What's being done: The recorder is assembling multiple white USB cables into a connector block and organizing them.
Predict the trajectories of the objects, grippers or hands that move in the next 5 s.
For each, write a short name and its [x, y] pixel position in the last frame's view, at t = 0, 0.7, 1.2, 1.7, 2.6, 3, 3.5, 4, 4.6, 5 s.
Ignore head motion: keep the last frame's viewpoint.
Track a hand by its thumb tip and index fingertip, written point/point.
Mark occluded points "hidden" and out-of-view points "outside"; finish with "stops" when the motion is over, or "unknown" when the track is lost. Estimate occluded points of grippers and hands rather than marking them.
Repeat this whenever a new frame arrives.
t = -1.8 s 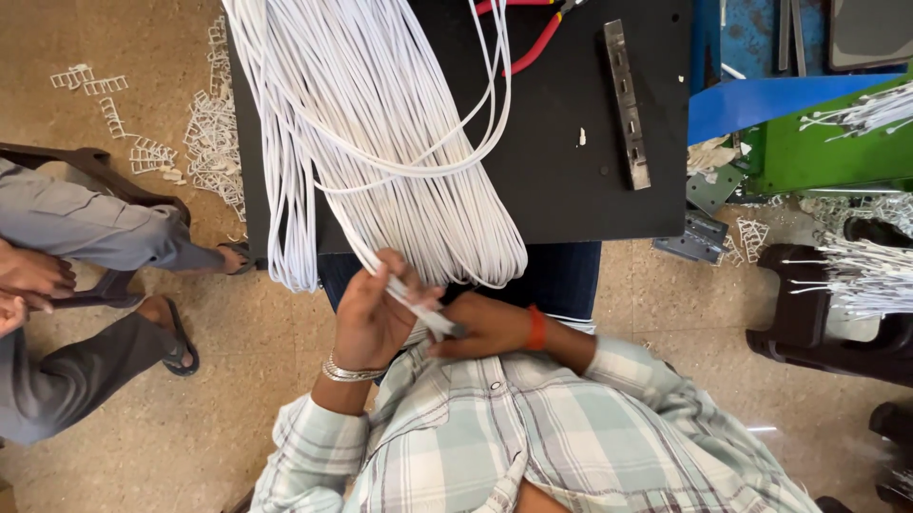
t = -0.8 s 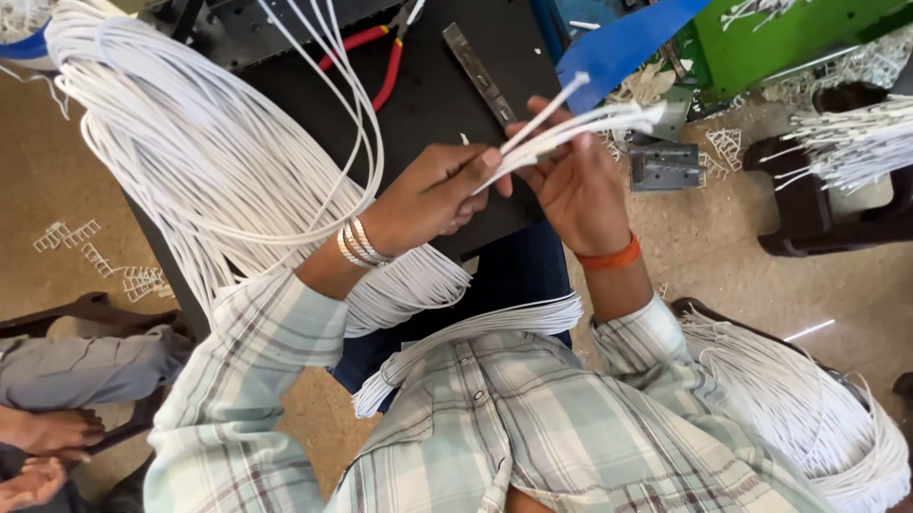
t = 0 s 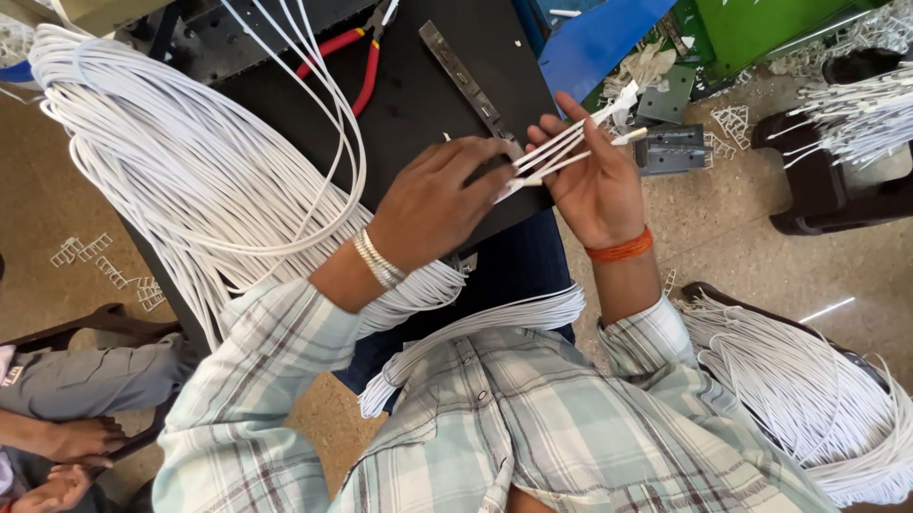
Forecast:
slotted metal jig bar: [466, 83] [474, 81] [480, 95] [479, 97] [487, 105] [489, 110] [494, 120] [430, 36] [430, 34] [438, 41]
bunch of white USB cables: [553, 151] [520, 199] [519, 199] [517, 204] [516, 205] [513, 208] [504, 217] [502, 220] [476, 207] [479, 221]
left hand: [502, 187]/[510, 164] [406, 31]/[405, 32] [438, 50]/[437, 47] [433, 49]/[432, 53] [450, 74]/[446, 76] [456, 79]/[451, 82] [510, 85]/[515, 60] [483, 114]/[471, 116] [537, 89]/[556, 61] [503, 120]/[494, 120]
right hand: [591, 128]/[560, 97] [546, 147]/[512, 147] [542, 151]/[510, 148] [535, 148]/[505, 148] [541, 150]/[515, 135] [542, 153]/[508, 149] [544, 157]/[527, 125] [544, 150]/[510, 140] [530, 157]/[519, 125] [550, 150]/[538, 113]

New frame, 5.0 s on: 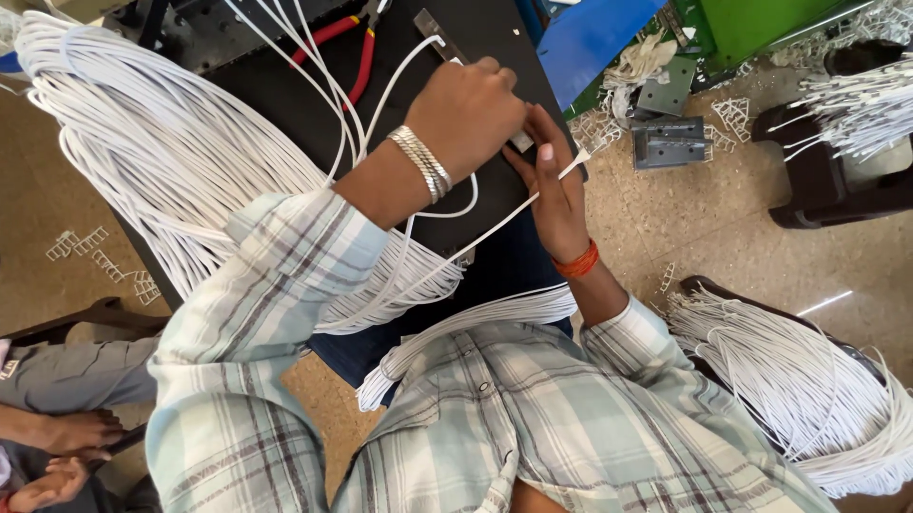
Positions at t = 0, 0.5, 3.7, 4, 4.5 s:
slotted metal jig bar: [435, 34] [430, 28] [496, 100] stops
bunch of white USB cables: [478, 221] [475, 222] [457, 171] stops
bunch of white USB cables with molded plugs: [322, 74] [322, 74] [276, 52] [292, 67] [273, 106]
left hand: [501, 117]/[493, 116] [517, 124]/[500, 115] outside outside outside
right hand: [549, 148]/[537, 109] [579, 164]/[548, 125] outside outside outside

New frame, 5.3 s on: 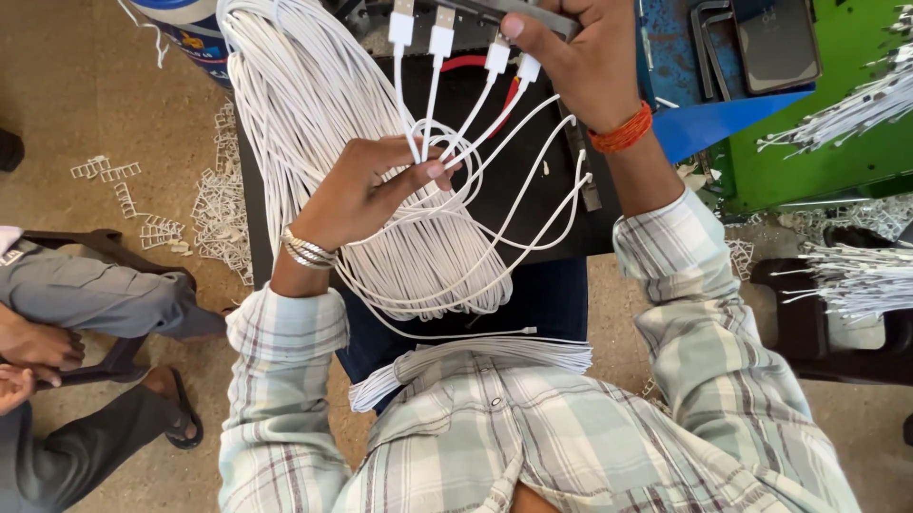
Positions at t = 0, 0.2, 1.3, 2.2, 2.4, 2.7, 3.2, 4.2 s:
slotted metal jig bar: [492, 10] [451, 31] [562, 55] [576, 84] [573, 75] [599, 29] [605, 7] [605, 7]
red-handled cutting pliers: [492, 78] [492, 78] [492, 78] [492, 78] [492, 78] [492, 78] [500, 71] [494, 15]
bunch of white USB cables with molded plugs: [442, 135] [436, 153] [475, 207] hidden hidden hidden hidden hidden
left hand: [441, 170]/[445, 179] [432, 189]/[434, 191] [428, 227]/[442, 214] [143, 305]/[156, 324] [229, 148]/[230, 149] [468, 65]/[466, 37] [474, 49]/[467, 37] outside/[412, 19]
right hand: [509, 25]/[528, 34] [495, 52]/[531, 60] [530, 42]/[559, 51] [618, 122]/[642, 132] [602, 129]/[623, 135] [618, 90]/[629, 83] [547, 43]/[543, 30] outside/[488, 8]

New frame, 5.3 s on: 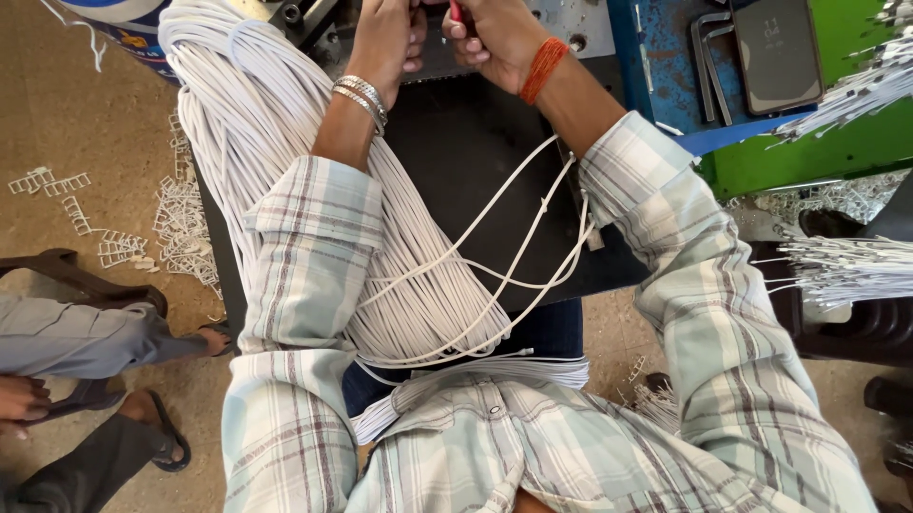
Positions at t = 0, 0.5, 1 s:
slotted metal jig bar: [588, 221] [588, 221] [600, 160]
red-handled cutting pliers: [455, 11] [498, 53] [520, 85]
left hand: outside/[414, 16] [471, 41]/[467, 76] [533, 123]/[485, 153]
right hand: outside/[461, 13] [538, 52]/[526, 73] [580, 225]/[606, 193]

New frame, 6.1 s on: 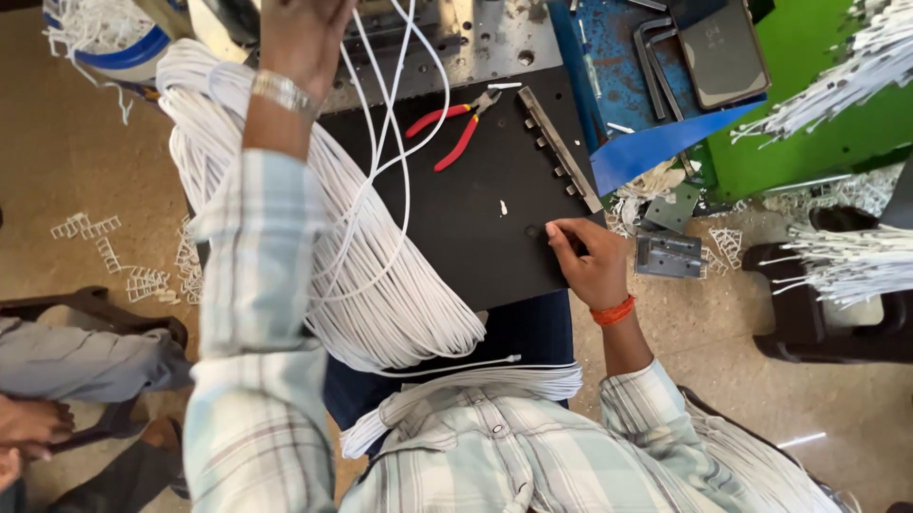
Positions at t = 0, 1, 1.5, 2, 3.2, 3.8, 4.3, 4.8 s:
slotted metal jig bar: [559, 150] [559, 150] [546, 151] [536, 153] [538, 150] [549, 146] stops
bunch of white USB cables: hidden hidden hidden [319, 360] [310, 359] [414, 345] [556, 231] [574, 242]
left hand: [324, 3]/outside [340, 334]/[331, 316] [347, 378]/[345, 353] [338, 364]/[329, 361] [323, 372]/[324, 372] [415, 370]/[433, 342] [539, 251]/[533, 240] [536, 278]/[511, 285]
right hand: [550, 227]/[553, 224] [562, 275]/[549, 239] [555, 202]/[569, 171] [557, 205]/[563, 190] [557, 206]/[563, 191] [453, 391]/[442, 374] [558, 248]/[569, 225] [616, 193]/[588, 184]

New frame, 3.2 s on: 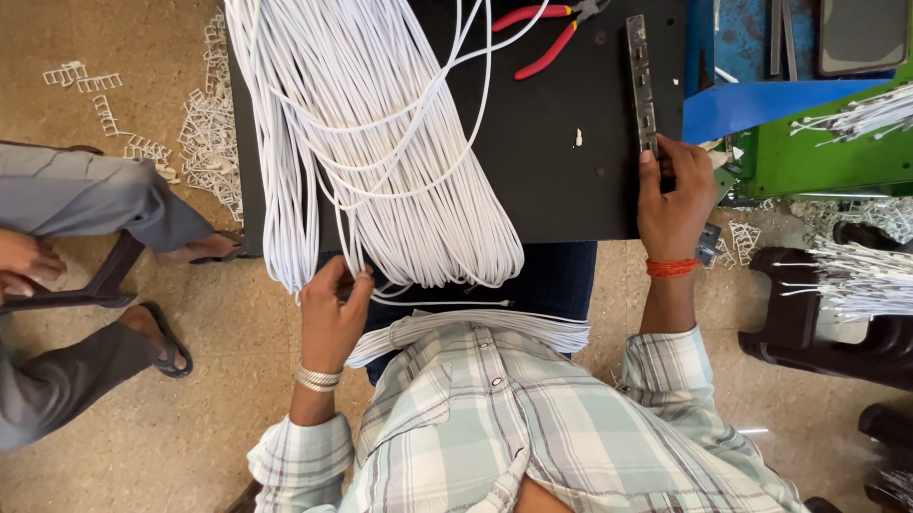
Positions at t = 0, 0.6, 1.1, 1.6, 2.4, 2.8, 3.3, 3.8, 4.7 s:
slotted metal jig bar: [642, 88] [654, 87] [654, 87] [654, 87] [667, 71] [665, 82] [666, 25] [668, 88] [669, 96]
bunch of white USB cables: [354, 259] [472, 264] [666, 169] [663, 192] [638, 188] stops
left hand: [366, 274]/[365, 276] [480, 285]/[498, 263] [643, 186]/[635, 175] [618, 220]/[585, 224] [653, 5]/[653, 1] [662, 14]/[662, 10] [763, 129]/[757, 99] [725, 19]/[709, 25] [670, 36]/[660, 38]
right hand: [648, 153]/[658, 138] [498, 319]/[487, 302] [660, 189]/[685, 164] [720, 149]/[691, 135] [683, 153]/[656, 158] [680, 154]/[655, 165] [656, 155]/[654, 150] [672, 150]/[657, 148] [670, 150]/[653, 153]

